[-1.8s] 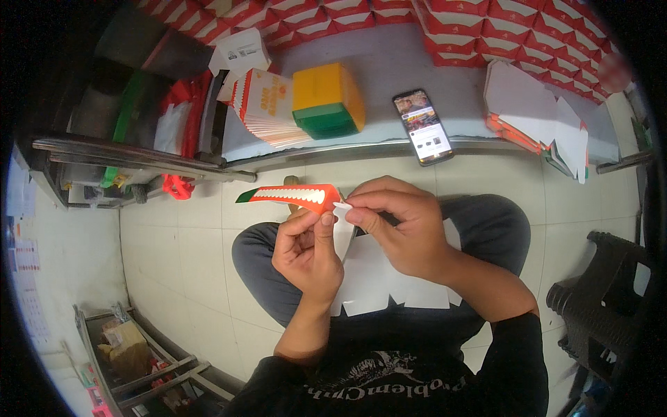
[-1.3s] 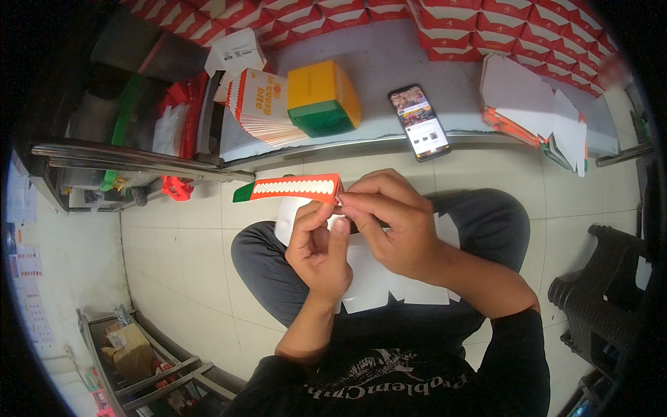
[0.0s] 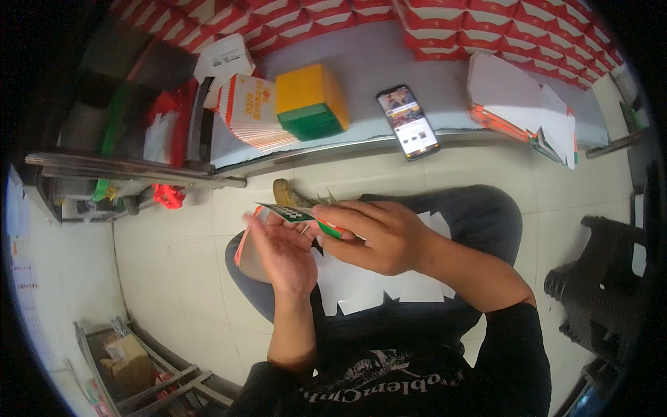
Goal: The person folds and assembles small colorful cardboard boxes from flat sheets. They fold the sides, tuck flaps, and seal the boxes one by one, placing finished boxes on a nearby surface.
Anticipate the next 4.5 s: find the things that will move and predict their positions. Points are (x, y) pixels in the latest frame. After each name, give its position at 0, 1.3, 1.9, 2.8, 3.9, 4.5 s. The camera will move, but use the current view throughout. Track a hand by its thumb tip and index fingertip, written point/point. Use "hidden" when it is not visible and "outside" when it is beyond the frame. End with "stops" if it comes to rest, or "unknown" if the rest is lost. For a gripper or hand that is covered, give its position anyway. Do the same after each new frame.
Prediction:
colorful printed cardboard clamshell box: (281, 224) (259, 218) (260, 223) (309, 225) (355, 281) (364, 263)
left hand: (274, 218)/(292, 202) (322, 215)/(315, 206) (320, 218)/(317, 211) (276, 239)/(271, 223) (335, 255)/(337, 250) (342, 254)/(353, 251)
right hand: (338, 243)/(329, 234) (343, 206)/(340, 200) (338, 222)/(338, 211) (345, 254)/(337, 221) (353, 210)/(354, 234) (370, 193)/(366, 217)

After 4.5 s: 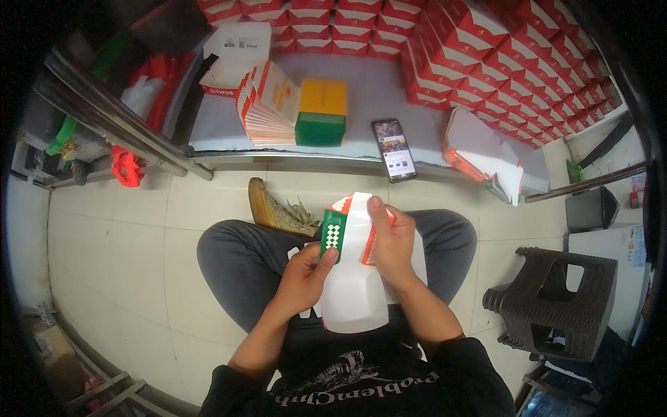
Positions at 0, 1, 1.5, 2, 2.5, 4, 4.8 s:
colorful printed cardboard clamshell box: (354, 263) (357, 266) (352, 273) (337, 277) (347, 161) (292, 103) (297, 102)
left hand: (333, 253)/(337, 253) (335, 275)/(338, 270) (337, 276)/(336, 260) (334, 275)/(323, 259) (342, 229)/(325, 189) (276, 116)/(271, 89) outside
right hand: (373, 199)/(360, 222) (364, 187)/(368, 216) (348, 197)/(357, 220) (331, 206)/(324, 205) (361, 200)/(352, 174) (309, 102)/(307, 80) (411, 178)/(412, 164)

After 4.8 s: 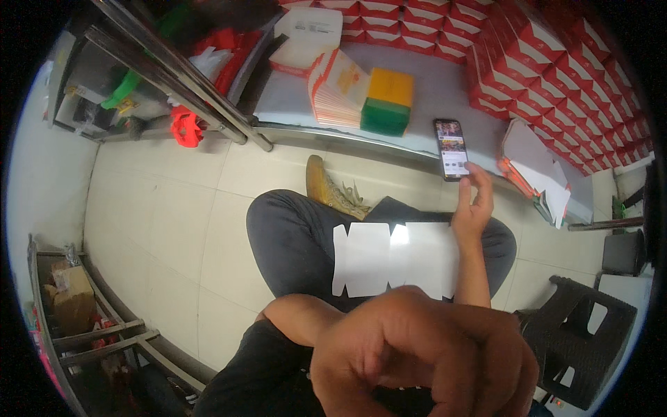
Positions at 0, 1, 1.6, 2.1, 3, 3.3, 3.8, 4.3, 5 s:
colorful printed cardboard clamshell box blank: (396, 259) (395, 255) (406, 211) (412, 207) (368, 172) (359, 150) (400, 160) (397, 189) (404, 178)
left hand: outside (420, 290)/(430, 275) (394, 227)/(391, 209) (408, 246)/(404, 229) (363, 215)/(345, 187) (367, 206)/(352, 174) (421, 217)/(412, 183) (411, 201)/(416, 193) (434, 195)/(430, 174)
right hand: (466, 179)/(468, 166) (477, 183)/(476, 175) (413, 263)/(422, 250) (417, 253)/(433, 229) (397, 251)/(404, 235) (393, 230)/(397, 228) (436, 201)/(433, 203) (432, 198)/(439, 187) (443, 192)/(447, 190)

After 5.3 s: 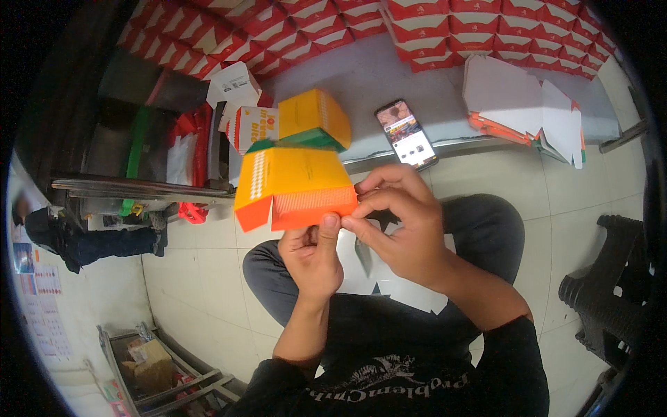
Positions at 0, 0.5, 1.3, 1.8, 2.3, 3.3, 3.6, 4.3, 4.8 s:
colorful printed cardboard clamshell box blank: (304, 193) (307, 195) (298, 188) (306, 188) (302, 194) (298, 228) (289, 225) (289, 210) (288, 219)
left hand: (334, 218)/(315, 192) (275, 213)/(265, 210) (329, 223)/(317, 219) (360, 247)/(341, 221) (358, 247)/(351, 251) (308, 242)/(310, 223) (314, 243)/(315, 223) (340, 237)/(323, 223) (341, 239)/(323, 224)
right hand: (352, 226)/(364, 214) (353, 236)/(348, 226) (353, 231)/(359, 215) (357, 224)/(359, 211) (350, 245)/(361, 194) (341, 247)/(341, 229) (345, 237)/(338, 224) (350, 223)/(346, 214) (344, 232)/(343, 221)

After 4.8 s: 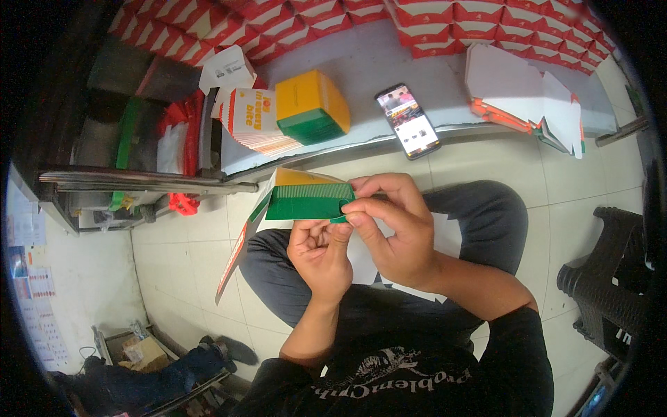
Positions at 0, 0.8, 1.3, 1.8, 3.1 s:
colorful printed cardboard clamshell box blank: (290, 203) (301, 204) (279, 245) (280, 219) (294, 219)
left hand: (346, 224)/(327, 208) (262, 214)/(291, 193) (323, 215)/(316, 202) (324, 217)/(319, 212) (330, 243)/(319, 218)
right hand: (351, 216)/(350, 204) (348, 233)/(345, 221) (352, 213)/(349, 199) (346, 227)/(344, 213) (339, 236)/(336, 220)

